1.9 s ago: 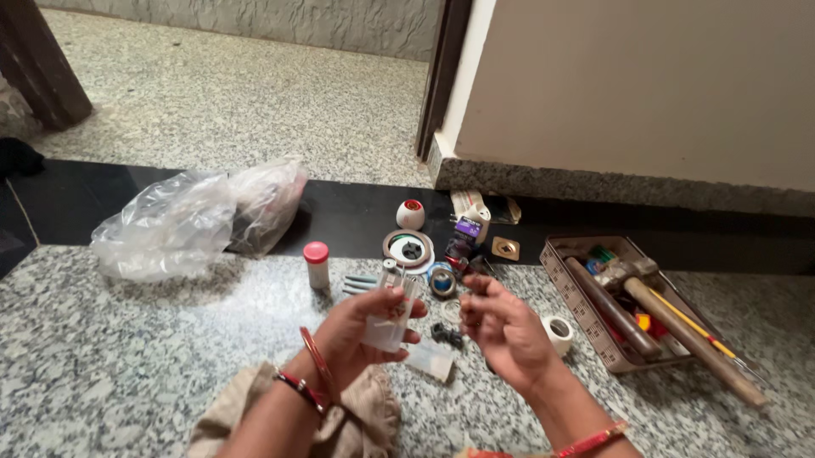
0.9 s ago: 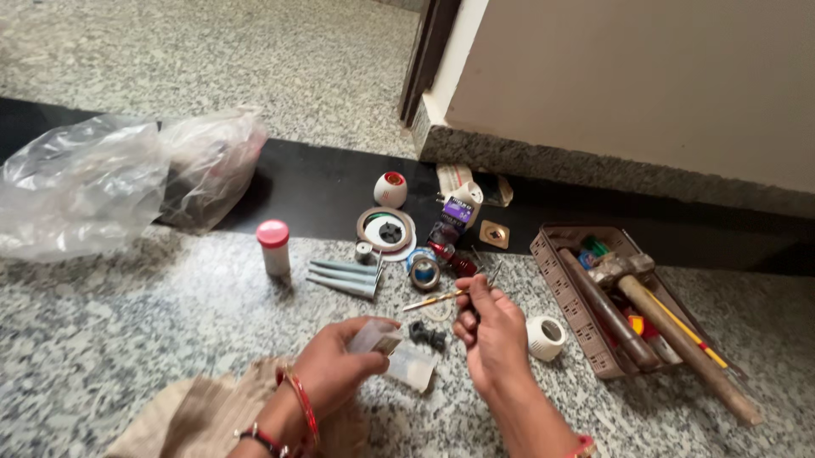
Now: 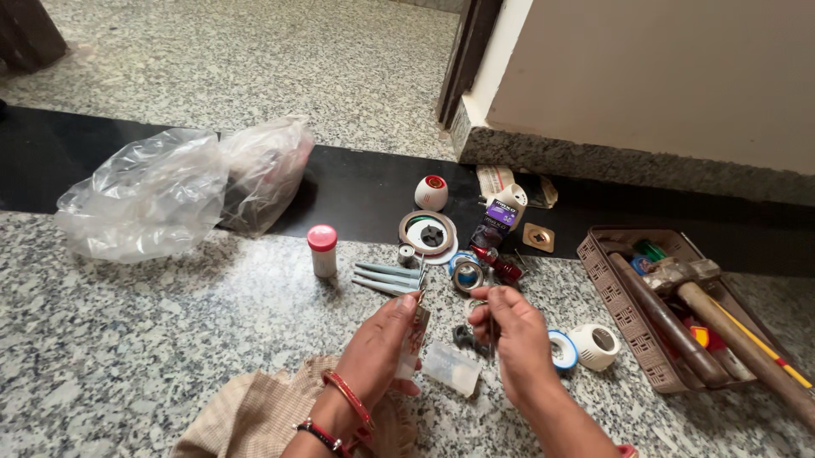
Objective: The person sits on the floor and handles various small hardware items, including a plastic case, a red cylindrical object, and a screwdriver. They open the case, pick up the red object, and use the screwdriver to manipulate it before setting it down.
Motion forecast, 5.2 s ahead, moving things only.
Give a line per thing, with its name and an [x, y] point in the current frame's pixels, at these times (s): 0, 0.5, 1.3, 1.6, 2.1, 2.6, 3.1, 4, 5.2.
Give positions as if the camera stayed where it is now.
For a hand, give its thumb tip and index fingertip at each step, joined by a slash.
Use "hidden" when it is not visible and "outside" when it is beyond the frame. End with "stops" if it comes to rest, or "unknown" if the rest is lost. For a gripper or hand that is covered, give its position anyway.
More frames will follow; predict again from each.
clear plastic case with red print: [411, 343] [409, 350] [432, 366] [429, 362] [418, 355] [400, 344] [393, 338] [390, 370] [407, 393]
translucent plastic case lid: [452, 369] [452, 369] [452, 369] [452, 369] [452, 369] [444, 362] [442, 353] [524, 311] [482, 340]
thin metal drill bit: [490, 328] [495, 304] [455, 314] [446, 317] [435, 320] hidden hidden hidden hidden
left hand: [409, 298]/[422, 295] [416, 306]/[424, 316] [441, 328]/[454, 342] [434, 318]/[452, 336] [416, 310]/[439, 320] [388, 299]/[416, 319] [378, 293]/[400, 311] [374, 328]/[405, 329] [399, 348]/[440, 357]
right hand: [496, 290]/[474, 297] [502, 290]/[527, 267] [452, 308]/[451, 290] [446, 313]/[442, 293] [445, 308]/[432, 295] [444, 378]/[456, 324] [443, 377]/[453, 343] [542, 307]/[543, 305] [489, 330]/[486, 311]

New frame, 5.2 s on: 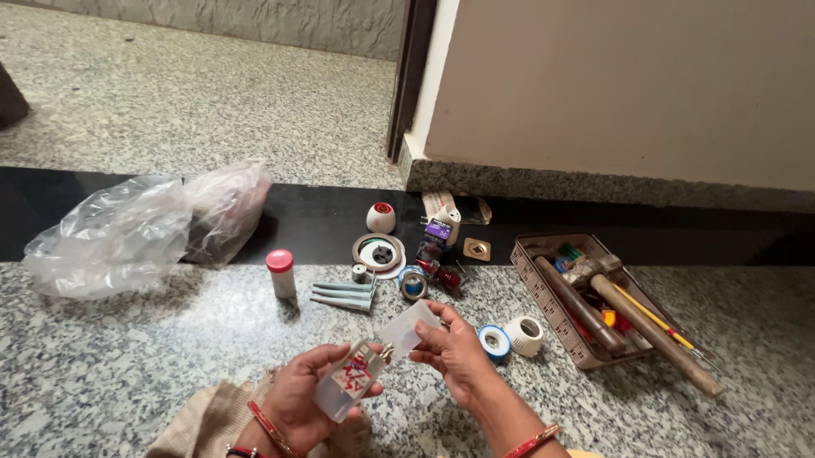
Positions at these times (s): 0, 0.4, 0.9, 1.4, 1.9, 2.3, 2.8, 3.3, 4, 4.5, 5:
clear plastic case with red print: [349, 380] [350, 383] [350, 382] [354, 377] [350, 365] [364, 365] [369, 359] [370, 338] [352, 347] [373, 355] [366, 337]
translucent plastic case lid: [410, 329] [399, 331] [393, 330] [391, 331] [380, 319] [387, 320] [381, 321] [378, 313] [387, 331] [400, 353] [392, 341]
left hand: [341, 343]/[377, 348] [348, 344]/[362, 352] [351, 342]/[372, 349] [354, 339]/[374, 342] [346, 328]/[366, 333] [362, 328]/[378, 334] [385, 342]/[397, 328] [370, 329]/[379, 303] [333, 326]/[354, 336] [388, 325]/[373, 349] [352, 305]/[352, 319]
right hand: [418, 322]/[419, 309] [408, 325]/[410, 307] [401, 324]/[403, 302] [392, 329]/[394, 302] [351, 385]/[411, 284] [343, 415]/[412, 287] [365, 398]/[408, 275] [353, 375]/[419, 275] [425, 287]/[390, 310] [404, 308]/[402, 323] [395, 305]/[381, 337]

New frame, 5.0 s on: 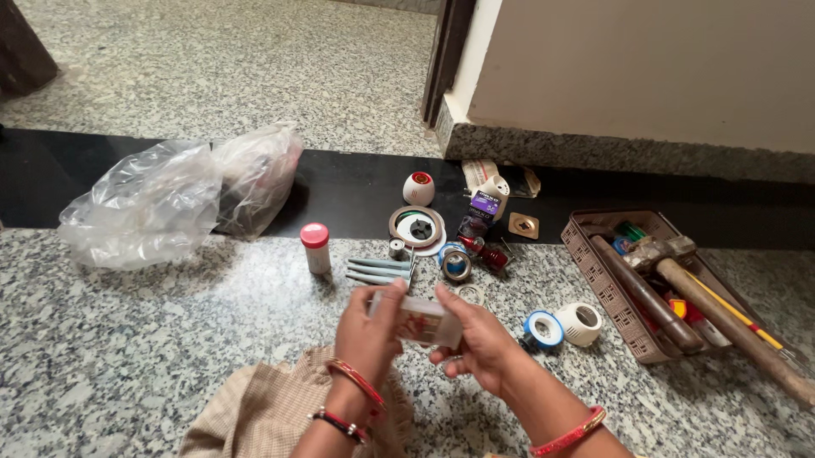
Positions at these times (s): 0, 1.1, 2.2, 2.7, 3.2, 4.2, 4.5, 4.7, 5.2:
clear plastic case with red print: [410, 321] [418, 302] [410, 300] [417, 305] [418, 315] [591, 288] [659, 353] [640, 378] [646, 387]
translucent plastic case lid: [442, 327] [450, 301] [446, 295] [450, 303] [449, 314] [606, 270] [668, 332] [639, 354] [637, 365]
left hand: [397, 286]/[394, 299] [409, 305]/[401, 278] [403, 299]/[395, 279] [412, 297]/[408, 281] [412, 318]/[412, 291] [427, 301]/[408, 282] [487, 289]/[472, 281] [544, 294]/[526, 287] [500, 291]/[487, 284]
right hand: [443, 287]/[426, 320] [469, 273]/[447, 292] [445, 287]/[446, 275] [456, 276]/[446, 295] [456, 275]/[441, 285] [589, 267]/[592, 260] [650, 324]/[641, 327] [615, 346]/[621, 344] [614, 353]/[625, 340]

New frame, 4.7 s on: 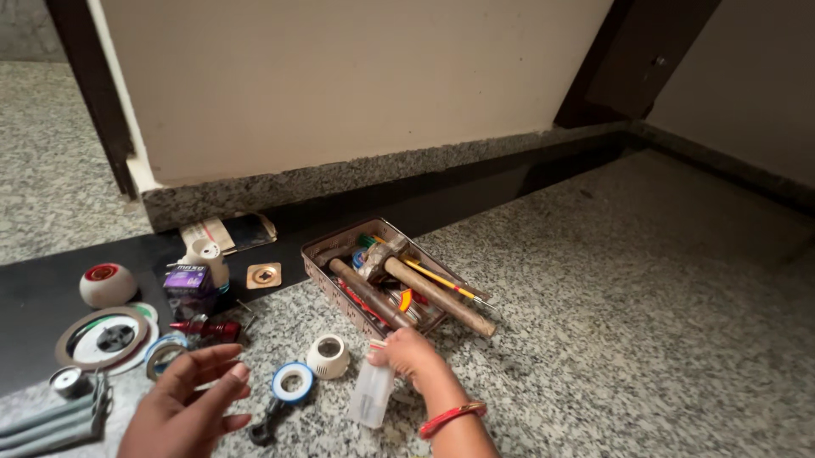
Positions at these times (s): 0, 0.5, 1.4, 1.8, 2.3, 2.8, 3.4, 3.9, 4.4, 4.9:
clear plastic case with red print: [372, 389] [383, 394] [392, 377] stops
red metallic cylindrical fitting: [208, 329] [208, 329] [208, 329] [208, 329] [208, 329] [208, 329] [207, 321] [198, 343] outside outside
left hand: [239, 362]/[235, 355] [209, 373]/[206, 364] [38, 419]/[43, 407] outside outside outside outside outside outside/[75, 413] [37, 448]/outside
right hand: [367, 357]/[375, 351] [371, 364]/[382, 343] [348, 329]/[350, 314] [301, 303]/[295, 295] [153, 266]/[145, 264] [197, 303]/[200, 292] [215, 334]/[227, 316] [210, 329]/[208, 344] [105, 395]/[96, 433] [88, 417]/[94, 452]

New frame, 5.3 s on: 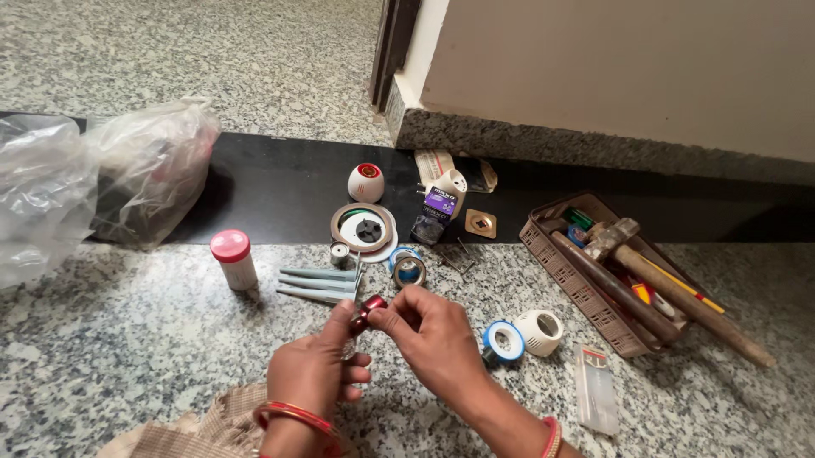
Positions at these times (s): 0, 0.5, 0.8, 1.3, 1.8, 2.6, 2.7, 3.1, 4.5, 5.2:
red metallic cylindrical fitting: [363, 318] [371, 304] [373, 306] [337, 304] [291, 293] [366, 256] [393, 244] [434, 235] [316, 311] [335, 312]
long yellow screwdriver with green handle: [646, 263] [646, 263] [646, 263] [646, 263] [646, 263] [646, 263] [646, 263] [648, 276] [551, 223] [551, 246]
left hand: [347, 300]/[356, 338] [387, 310]/[354, 318] [392, 309]/[367, 315] [335, 309]/[329, 305] [275, 281]/[302, 277] [362, 252]/[374, 249] [387, 238]/[399, 236] [429, 224]/[435, 225] [307, 274]/[325, 285] [334, 290]/[336, 278]
right hand: [376, 313]/[394, 330] [408, 281]/[398, 308] [401, 283]/[406, 302] [391, 298]/[400, 311] [474, 285]/[475, 280] [594, 266]/[589, 262] [640, 276]/[643, 272] [673, 294]/[674, 288] [514, 228]/[512, 224] [475, 257]/[474, 251]

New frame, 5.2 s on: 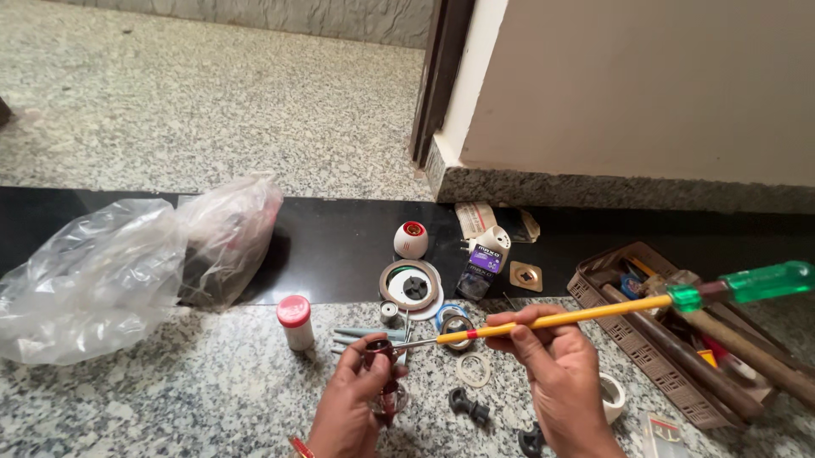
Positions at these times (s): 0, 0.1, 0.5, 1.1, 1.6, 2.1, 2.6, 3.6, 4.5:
red metallic cylindrical fitting: [383, 375] [376, 367] [376, 362] [383, 365] [391, 369] [399, 379] [397, 379] [373, 393] [376, 402]
long yellow screwdriver with green handle: [599, 312] [598, 314] [606, 312] [603, 309] [602, 309] [594, 299] [596, 295] [597, 304] [601, 377]
left hand: [382, 353]/[384, 339] [391, 361]/[381, 333] [396, 376]/[381, 339] [405, 376]/[382, 337] [414, 380]/[393, 346] [393, 367]/[389, 349] [394, 362]/[390, 343] [380, 348]/[401, 342] [401, 383]/[398, 381]
right hand: [520, 325]/[518, 318] [522, 326]/[520, 319] [540, 319]/[535, 317] [537, 322]/[531, 317] [540, 320]/[534, 317] [533, 315]/[527, 310] [524, 316]/[520, 312] [520, 330]/[528, 324] [533, 378]/[534, 373]

